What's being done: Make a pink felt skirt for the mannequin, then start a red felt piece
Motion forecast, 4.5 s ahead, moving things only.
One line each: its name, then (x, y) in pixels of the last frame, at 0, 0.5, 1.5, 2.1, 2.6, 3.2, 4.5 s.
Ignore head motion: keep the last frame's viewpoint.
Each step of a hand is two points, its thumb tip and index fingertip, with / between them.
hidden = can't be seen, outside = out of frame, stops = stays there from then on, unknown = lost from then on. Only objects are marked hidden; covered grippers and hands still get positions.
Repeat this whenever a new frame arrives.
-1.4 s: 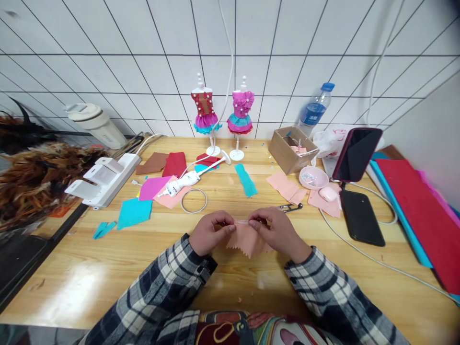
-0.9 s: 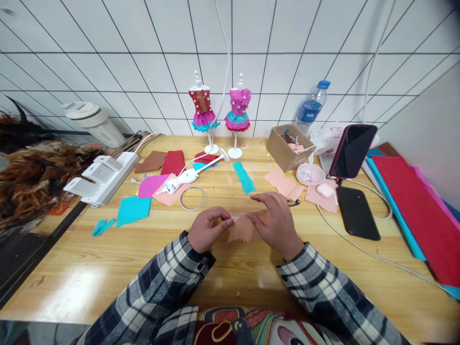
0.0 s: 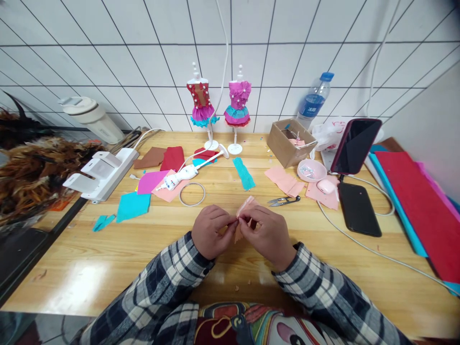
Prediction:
pink felt piece with zigzag edge: (241, 220) (241, 227) (238, 231) stops

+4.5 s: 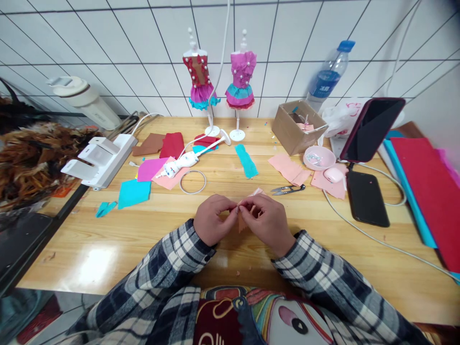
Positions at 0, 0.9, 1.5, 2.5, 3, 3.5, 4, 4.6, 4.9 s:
pink felt piece with zigzag edge: (241, 218) (235, 214) (205, 197) (212, 204) (215, 205) (219, 206) (249, 206) (257, 219) (257, 221)
white tape backing strip: hidden (247, 195) (250, 195) (306, 122) hidden hidden hidden hidden hidden
left hand: (238, 208)/(240, 211) (222, 193)/(226, 197) (180, 180)/(199, 165) (198, 188)/(214, 179) (199, 188)/(217, 181) (202, 188)/(219, 184) (236, 218)/(242, 187) (250, 210)/(251, 212) (248, 206)/(246, 213)
right hand: (243, 207)/(241, 207) (254, 196)/(255, 196) (261, 188)/(263, 193) (313, 119)/(308, 112) (294, 141)/(287, 140) (245, 192)/(245, 195) (252, 208)/(251, 198) (257, 202)/(255, 188) (264, 191)/(264, 181)

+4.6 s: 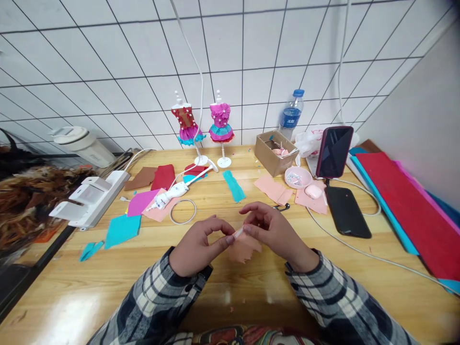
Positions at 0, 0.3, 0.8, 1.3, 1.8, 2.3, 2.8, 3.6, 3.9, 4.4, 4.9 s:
pink felt piece with zigzag edge: (243, 246) (243, 249) (235, 239) (235, 242) (236, 244) (238, 244) (239, 245) (243, 258) (238, 251) (238, 254) (226, 275)
left hand: (236, 239)/(238, 240) (234, 234)/(234, 241) (231, 228)/(230, 233) (231, 230)/(232, 234) (232, 233)/(233, 237) (234, 233)/(236, 235) (235, 237)/(237, 237) (233, 245)/(234, 247) (232, 234)/(233, 241) (233, 240)/(225, 251) (232, 246)/(222, 257)
right hand: (242, 230)/(240, 215) (248, 218)/(247, 208) (245, 225)/(240, 221) (240, 230)/(235, 227) (241, 232)/(237, 231) (242, 230)/(240, 230) (240, 231)/(240, 233) (240, 230)/(235, 215) (245, 225)/(245, 208) (237, 241)/(231, 228) (235, 246)/(237, 234)

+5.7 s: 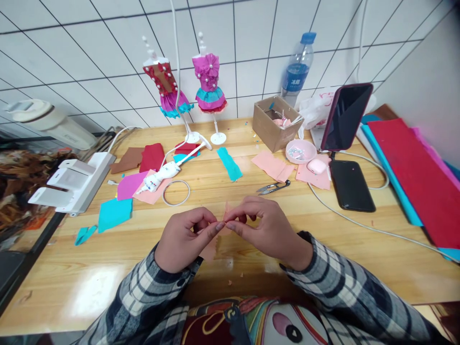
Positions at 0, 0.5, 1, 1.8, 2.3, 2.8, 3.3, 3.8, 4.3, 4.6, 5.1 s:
pink felt piece with zigzag edge: (216, 242) (217, 250) (218, 252) (217, 254) (215, 254) (211, 251) (212, 247) (221, 246) (223, 241) (225, 236) (227, 241)
left hand: (221, 223)/(214, 231) (225, 230)/(221, 235) (226, 230)/(228, 230) (225, 228)/(229, 227) (223, 228)/(224, 228) (221, 225)/(226, 222) (219, 225)/(222, 221) (219, 219)/(220, 219) (223, 220)/(218, 222) (208, 225)/(217, 207) (226, 220)/(224, 223)
right hand: (228, 224)/(225, 222) (227, 234)/(229, 235) (230, 229)/(231, 229) (231, 227)/(232, 227) (232, 225)/(232, 226) (232, 219)/(241, 216) (227, 221)/(223, 204) (226, 222)/(229, 203) (226, 218)/(229, 202) (229, 215)/(234, 200) (226, 227)/(225, 204)

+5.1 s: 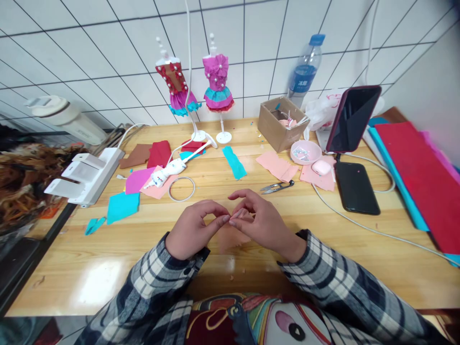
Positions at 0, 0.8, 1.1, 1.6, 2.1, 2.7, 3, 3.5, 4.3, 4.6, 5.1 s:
pink felt piece with zigzag edge: (231, 236) (241, 231) (240, 232) (243, 233) (233, 227) (233, 228) (232, 224) (230, 221) (233, 221) (232, 221) (241, 224)
right hand: (230, 222)/(229, 200) (232, 222)/(229, 204) (237, 213)/(234, 200) (233, 217)/(232, 202) (238, 213)/(234, 212) (237, 216)/(234, 216) (239, 214)/(238, 217) (237, 213)/(232, 212) (239, 213)/(242, 219) (236, 214)/(236, 216) (242, 206)/(244, 210)

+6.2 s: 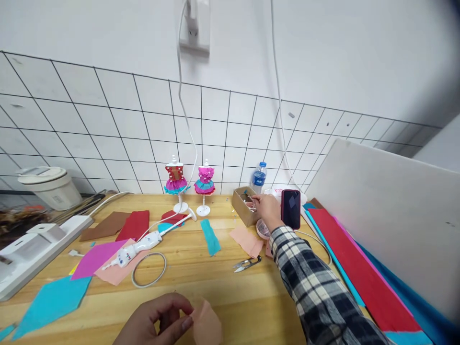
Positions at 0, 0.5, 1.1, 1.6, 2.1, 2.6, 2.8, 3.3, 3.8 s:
pink felt piece with zigzag edge: (206, 329) (206, 327) outside outside (242, 308) (269, 298) (264, 303) (241, 300) (226, 302)
bare white mini mannequin: (149, 241) (149, 241) (149, 241) (149, 241) (156, 238) (145, 259) (158, 263) (192, 293) (204, 266)
right hand: (256, 199)/(252, 199) (249, 200)/(249, 196) (176, 328)/(174, 317) (193, 327)/(193, 323) (243, 269)/(242, 274) (254, 272)/(254, 273) (249, 276)/(251, 277) (230, 276)/(232, 279) (208, 271)/(214, 277)

